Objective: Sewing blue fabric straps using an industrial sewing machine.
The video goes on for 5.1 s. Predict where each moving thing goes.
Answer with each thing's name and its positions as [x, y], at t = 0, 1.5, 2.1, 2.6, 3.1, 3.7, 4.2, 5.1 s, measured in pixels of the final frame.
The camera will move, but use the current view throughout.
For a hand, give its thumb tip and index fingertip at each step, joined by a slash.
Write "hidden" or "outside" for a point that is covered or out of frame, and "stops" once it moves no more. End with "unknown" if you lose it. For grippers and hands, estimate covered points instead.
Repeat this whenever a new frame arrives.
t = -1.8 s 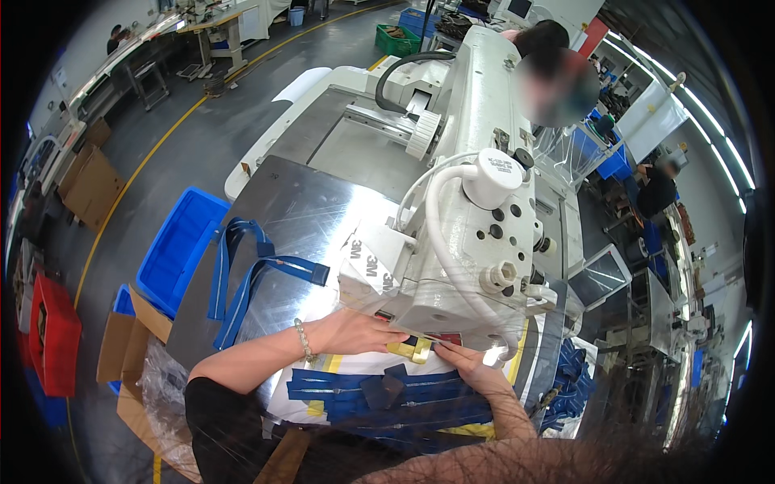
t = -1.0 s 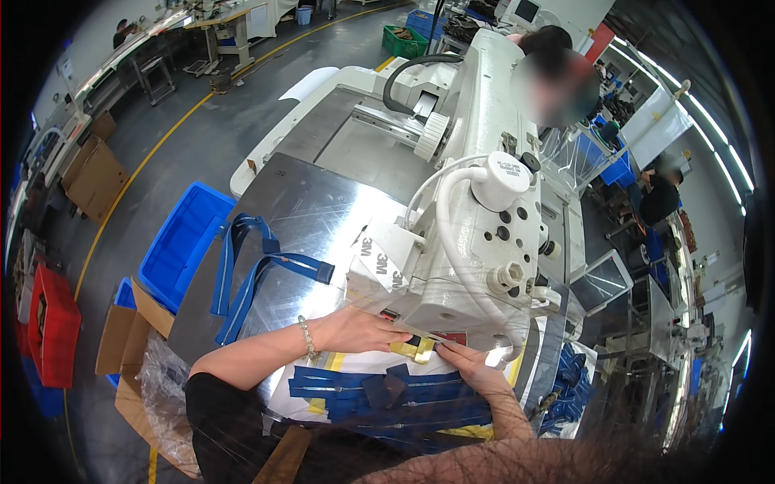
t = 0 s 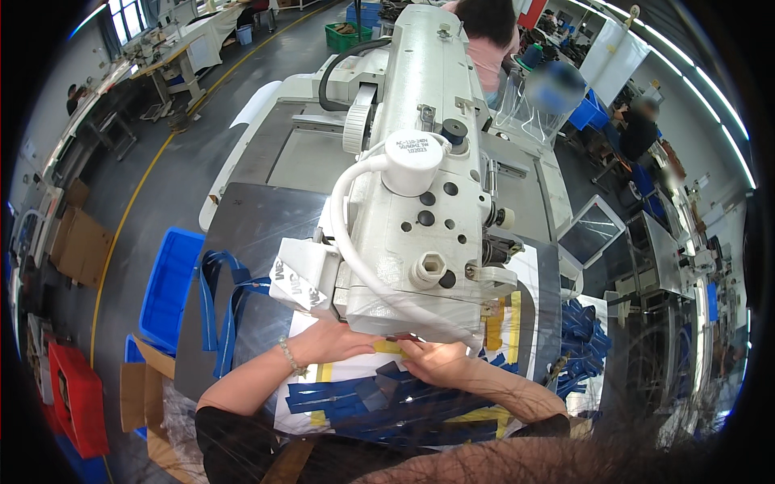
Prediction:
left hand: [370, 354]/[380, 340] [374, 356]/[389, 339] [376, 356]/[389, 338] [370, 352]/[391, 335] stops
right hand: [409, 363]/[404, 345] [441, 356]/[441, 340] [443, 356]/[442, 341] [436, 352]/[435, 338] [439, 354]/[431, 341] [445, 350]/[426, 344] [442, 351]/[425, 343] [428, 355]/[416, 346]

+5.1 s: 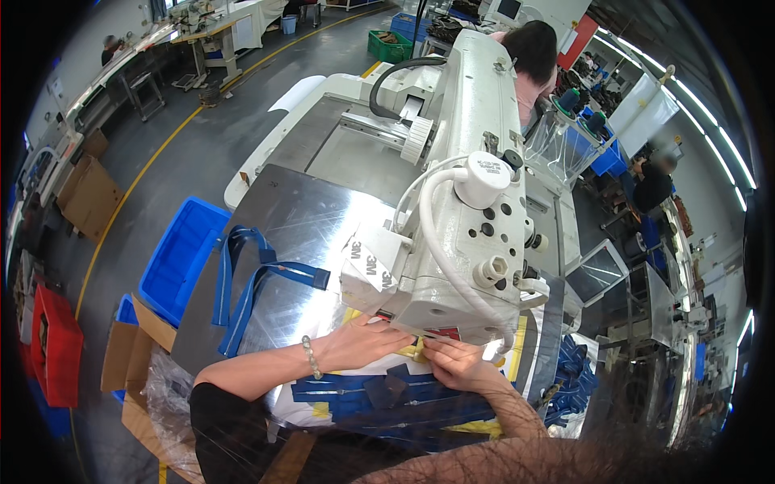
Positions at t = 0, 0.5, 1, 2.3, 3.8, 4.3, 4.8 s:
left hand: [387, 348]/[410, 337] [382, 345]/[406, 338] [384, 350]/[393, 329] [381, 347]/[405, 330] [377, 345]/[398, 328] [367, 330]/[376, 321] [387, 324]/[396, 281]
right hand: [437, 362]/[428, 352] [423, 363]/[421, 339] [423, 364]/[419, 338] [421, 364]/[421, 341] [420, 361]/[422, 346] [414, 354]/[415, 338] [426, 346]/[425, 329]

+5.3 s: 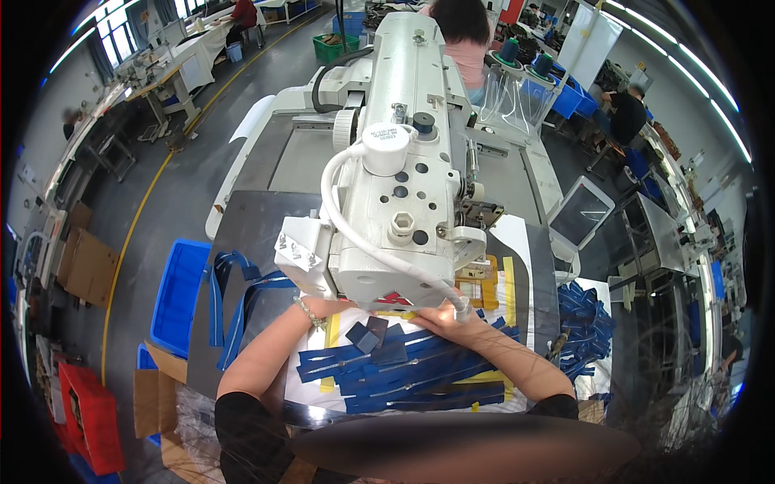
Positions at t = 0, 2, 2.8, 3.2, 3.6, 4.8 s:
blue zipper strap with dark end tab: hidden [412, 321] [433, 330] [410, 362] [347, 363] [259, 311]
blue zipper strap with dark end tab: [248, 292] [248, 292] [273, 323] [272, 321] [243, 330] [215, 317]
small dark square fabric patch: hidden hidden hidden hidden [389, 352] [372, 353]
left hand: [368, 301]/[369, 277] [385, 339]/[369, 321] [394, 342]/[398, 316] [388, 373]/[403, 337] [338, 351]/[342, 336] [347, 372]/[360, 345]
right hand: [417, 323]/[415, 309] [417, 329]/[408, 316] [446, 349]/[431, 332] [430, 398]/[398, 386] [410, 445]/[366, 427] [397, 360]/[389, 350]

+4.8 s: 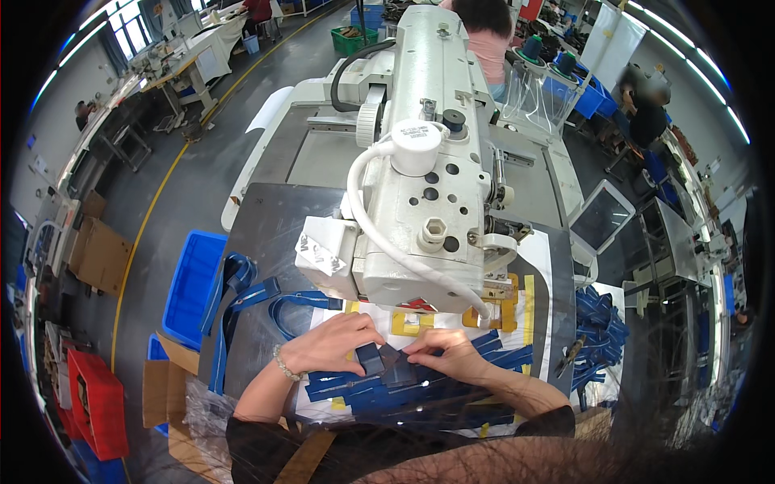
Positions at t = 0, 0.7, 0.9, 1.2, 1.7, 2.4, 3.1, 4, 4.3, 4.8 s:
small dark square fabric patch: [390, 355] [405, 366] [407, 364] [407, 348] [406, 344] stops
left hand: [362, 372]/[378, 346] [391, 389]/[400, 389] [388, 391]/[402, 392] [396, 372]/[404, 358] [402, 358]/[399, 346] [407, 344]/[391, 343] [408, 343]/[388, 344] [406, 348]/[387, 348] [408, 352]/[387, 346] [399, 343]/[391, 343]
right hand: [414, 362]/[407, 352] [410, 362]/[403, 364] [410, 374]/[409, 372] [418, 346]/[420, 348] [417, 348]/[419, 349] [412, 351]/[412, 343] [411, 349]/[411, 345] stops

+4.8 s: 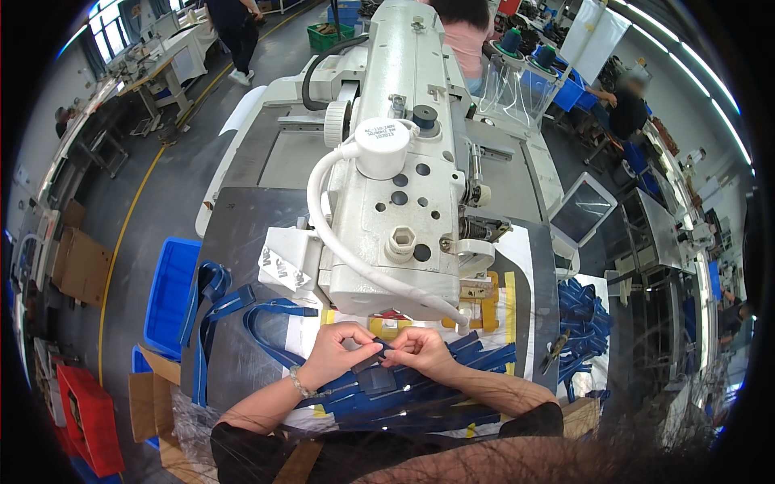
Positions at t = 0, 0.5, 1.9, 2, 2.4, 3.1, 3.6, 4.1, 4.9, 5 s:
left hand: [378, 347]/[369, 347] [378, 347]/[370, 348] [379, 352]/[369, 347] [380, 353]/[371, 347] [379, 351]/[372, 352] [380, 356]/[373, 352] [384, 357]/[367, 360] [383, 356]/[364, 360] [384, 360]/[370, 364] [386, 360]/[371, 364]

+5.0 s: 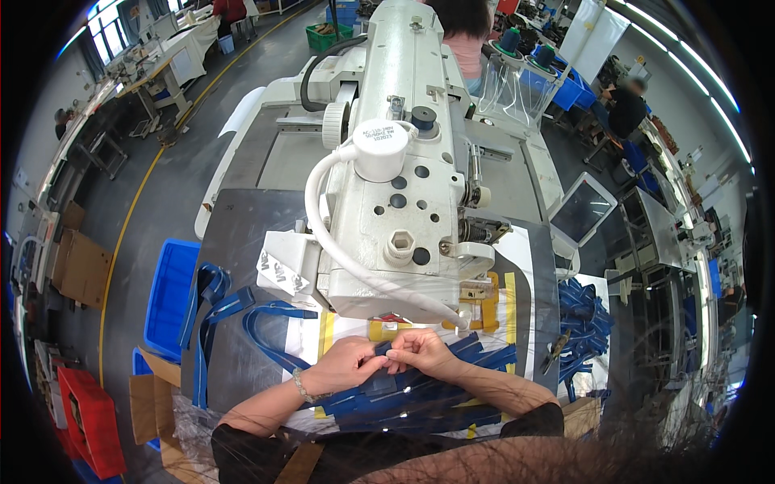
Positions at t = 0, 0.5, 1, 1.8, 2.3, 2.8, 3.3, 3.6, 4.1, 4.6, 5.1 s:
small dark square fabric patch: [383, 348] [384, 352] [385, 353] [391, 323] [391, 321] [391, 323] [391, 325] hidden hidden hidden [391, 327]
left hand: [386, 362]/[371, 366] [383, 359]/[367, 361] [386, 359]/[367, 364] [380, 354]/[366, 347] [380, 357]/[384, 324] [381, 355]/[383, 319] [372, 361]/[381, 323] [368, 362]/[377, 330] [363, 348]/[361, 339] [361, 340]/[367, 333] [355, 340]/[367, 331]
right hand: [390, 354]/[393, 357] [389, 358]/[393, 363] [389, 360]/[391, 365] [397, 321]/[405, 330] [392, 314]/[397, 324] [396, 325]/[394, 322] [415, 351]/[401, 332] [414, 349]/[402, 335] [417, 352]/[406, 336] [428, 351]/[422, 340] [421, 396]/[424, 383]

